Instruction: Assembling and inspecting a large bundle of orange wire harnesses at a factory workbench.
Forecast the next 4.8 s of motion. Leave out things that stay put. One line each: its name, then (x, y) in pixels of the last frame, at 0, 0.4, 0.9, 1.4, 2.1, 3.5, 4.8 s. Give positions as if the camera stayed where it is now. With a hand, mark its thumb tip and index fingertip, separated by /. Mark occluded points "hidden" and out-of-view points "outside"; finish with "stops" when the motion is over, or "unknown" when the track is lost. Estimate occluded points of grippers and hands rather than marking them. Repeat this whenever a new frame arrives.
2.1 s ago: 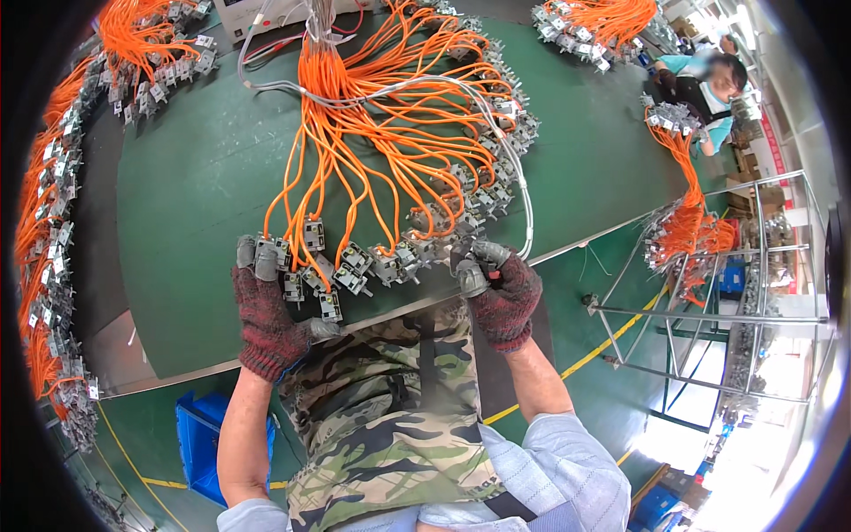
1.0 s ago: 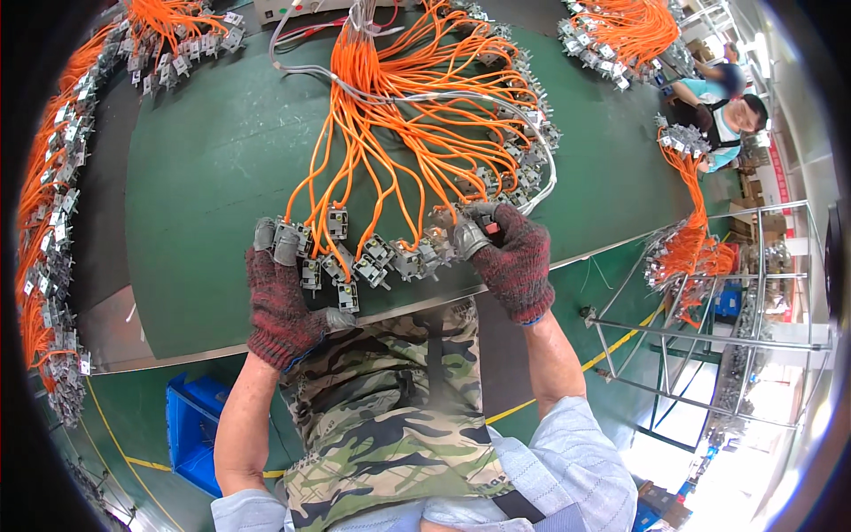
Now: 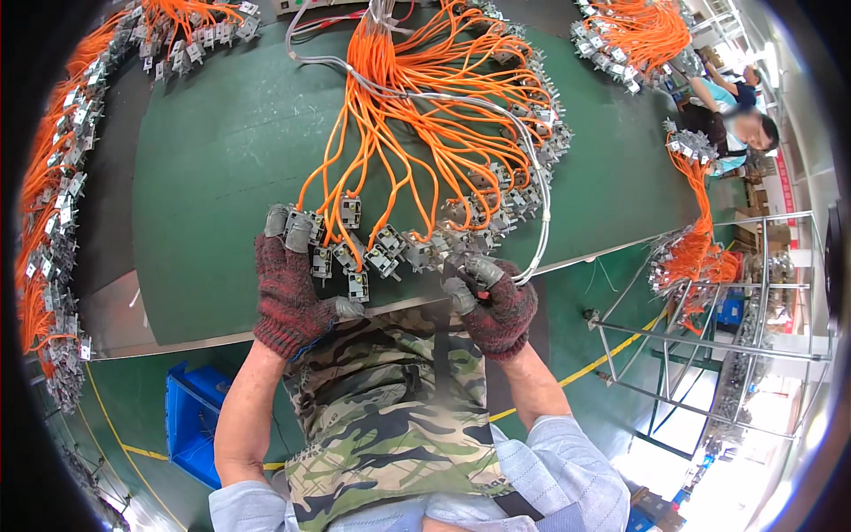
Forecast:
test probe with white cable: (468, 282) (465, 285) (462, 288) (481, 237) (475, 217) (465, 236) (439, 241)
orange wire harness bundle: (425, 133) (425, 133) (424, 134) (437, 127) (441, 126) (441, 125) (434, 119)
right hand: (450, 285)/(463, 263) (447, 289)/(457, 266) (444, 288)/(455, 264) (476, 247)/(479, 225) (477, 223)/(473, 202) (459, 248)/(454, 231) (419, 245)/(432, 218)

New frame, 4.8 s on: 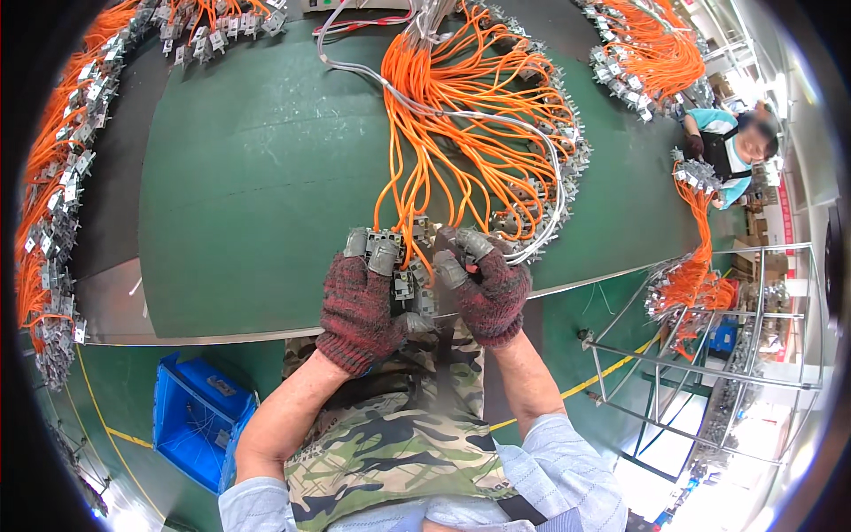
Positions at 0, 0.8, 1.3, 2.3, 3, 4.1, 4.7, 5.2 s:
test probe with white cable: (460, 258) (474, 318) (468, 314) (423, 273) (415, 268) (260, 231) (271, 261) (271, 261)
orange wire harness bundle: (463, 136) (461, 143) (461, 139) (465, 135) (471, 133) (468, 130) (469, 129) (486, 151)
left hand: (421, 314)/(386, 242) (421, 314)/(383, 239) (421, 313)/(384, 238) (409, 309)/(384, 242) (409, 294)/(375, 238) (399, 296)/(386, 250) (417, 309)/(374, 235) (406, 325)/(405, 259)
right hand: (441, 259)/(456, 235) (461, 326)/(478, 300) (449, 321)/(468, 295) (407, 283)/(422, 255) (396, 275)/(416, 249) (277, 254)/(259, 247) (407, 69)/(451, 47) (423, 58)/(431, 50)

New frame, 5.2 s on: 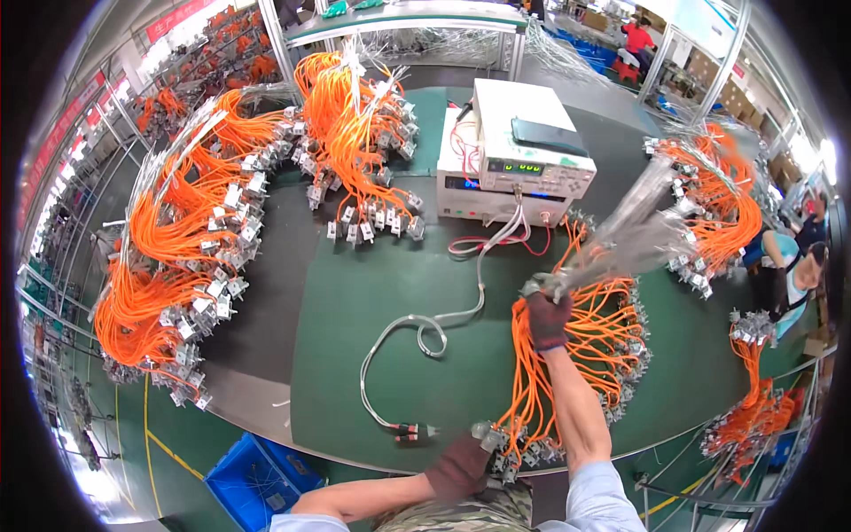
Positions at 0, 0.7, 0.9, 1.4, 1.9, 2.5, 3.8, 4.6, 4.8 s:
orange wire harness bundle: (572, 339) (689, 352) (703, 367) (720, 257) stops
orange wire harness bundle: (352, 160) (352, 160) (352, 160) (352, 160) (352, 160) (353, 168) (391, 288) (410, 295) (417, 298)
loose orange wire harness bundle: hidden hidden hidden hidden hidden hidden (328, 90) (330, 115) (329, 107)
left hand: (488, 473)/(497, 433) (532, 441)/(541, 414) (557, 423)/(557, 402) (571, 414)/(561, 390) (564, 383)/(559, 348) (361, 125)/(335, 123) (367, 231)/(362, 222) (290, 238)/(285, 239) (333, 223)/(319, 202)
right hand: (532, 286)/(538, 277) (753, 312)/(745, 311) (771, 315)/(764, 314) (793, 197)/(796, 190) (671, 294)/(666, 282) (422, 172)/(422, 161) (371, 233)/(363, 224) (403, 215)/(399, 207) (410, 222)/(404, 210)

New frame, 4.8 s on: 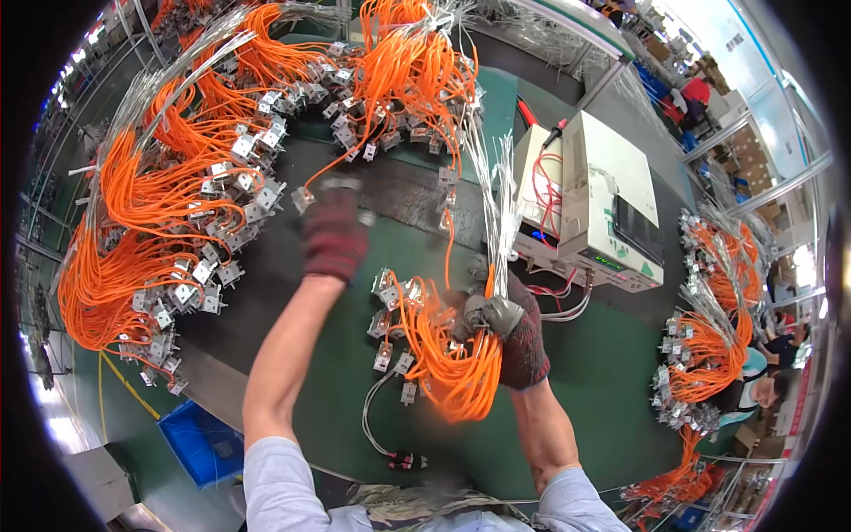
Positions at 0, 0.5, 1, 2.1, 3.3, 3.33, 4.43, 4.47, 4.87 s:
orange wire harness bundle: (455, 359) (452, 358) (438, 376) (435, 345) (541, 447) (536, 444) (496, 417) (493, 419) (499, 442)
small orange wire harness bunch: hidden hidden hidden (448, 87) (460, 412) (464, 411) hidden hidden hidden
loose orange wire harness bundle: (406, 77) (406, 77) (406, 77) (402, 65) (372, 199) (372, 199) (315, 155) (310, 154) (317, 145)
left hand: (359, 217)/(347, 187) (433, 213)/(425, 209) (383, 246)/(383, 227) (481, 58)/(480, 75) (476, 460)/(466, 433) (485, 465)/(474, 436) (311, 214)/(318, 236) (306, 211)/(311, 229) (317, 208)/(291, 215)
right hand: (492, 308)/(475, 268) (486, 301)/(474, 263) (469, 330)/(463, 287) (482, 371)/(468, 320) (612, 435)/(596, 409) (609, 430)/(590, 406) (598, 395)/(583, 372) (594, 394)/(579, 371) (600, 419)/(587, 397)

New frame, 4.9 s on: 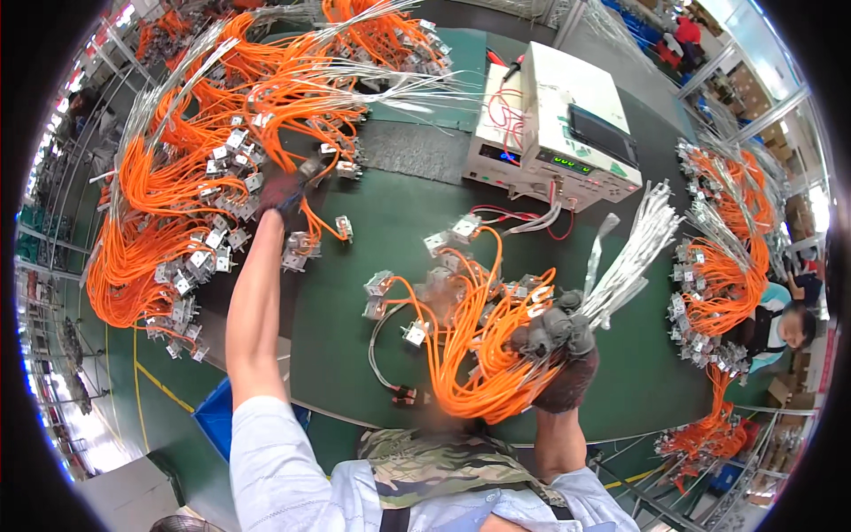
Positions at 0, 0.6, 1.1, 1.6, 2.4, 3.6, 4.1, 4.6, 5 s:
test probe with white cable: (406, 395) (406, 395) (406, 395) (406, 395) (394, 384) (441, 420) stops
orange wire harness bundle: (485, 359) (536, 387) (637, 408) (705, 367) (681, 351) (545, 361) (540, 356) (536, 354) (536, 342)
left hand: (306, 169)/(287, 182) (507, 424)/(510, 371) (563, 438)/(580, 391) (495, 414)/(504, 387) (377, 285)/(361, 256) (544, 327)/(538, 304) (510, 312)/(501, 296) (508, 301)/(507, 283) (510, 275)/(506, 257)
right hand: (580, 318)/(563, 295) (619, 367)/(607, 349) (711, 400)/(712, 386) (760, 379)/(757, 374) (726, 350)/(722, 328) (472, 412)/(496, 392) (533, 419)/(540, 405) (519, 422)/(525, 413) (501, 433)/(519, 424)

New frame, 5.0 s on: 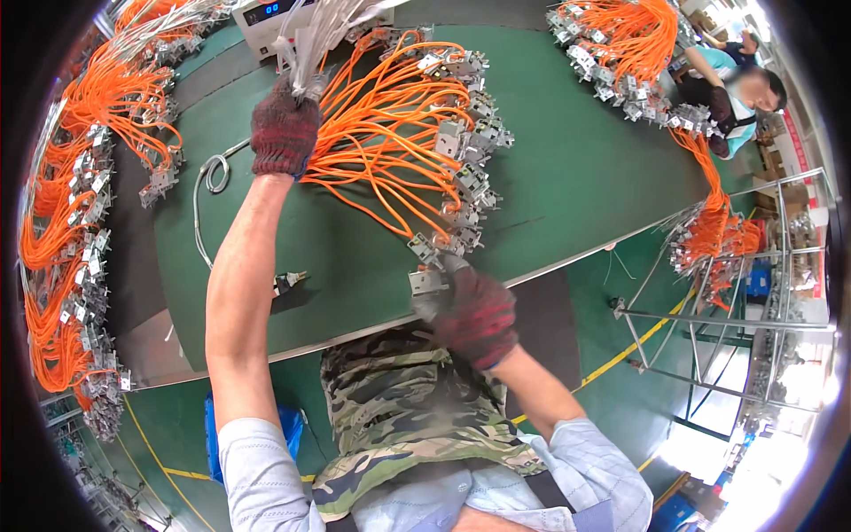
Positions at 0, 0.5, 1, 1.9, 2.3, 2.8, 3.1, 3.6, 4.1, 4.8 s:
orange wire harness bundle: (386, 136) (390, 129) (378, 129) (379, 133) (371, 131) (364, 132) (374, 132) (371, 127) (380, 130) (376, 134)
left hand: (312, 88)/(302, 77) (310, 98)/(295, 91) (316, 79)/(300, 65) (373, 253)/(368, 231) (384, 249)/(380, 229) (368, 218)/(376, 209) (435, 223)/(423, 210) (429, 250)/(422, 226) (407, 253)/(407, 230) (402, 216)/(387, 186)
right hand: (430, 293)/(449, 270) (442, 301)/(438, 276) (397, 308)/(407, 271) (432, 279)/(427, 258) (428, 294)/(427, 248) (410, 275)/(407, 257) (410, 296)/(408, 277) (446, 201)/(460, 157) (435, 280)/(435, 262) (409, 284)/(430, 245)

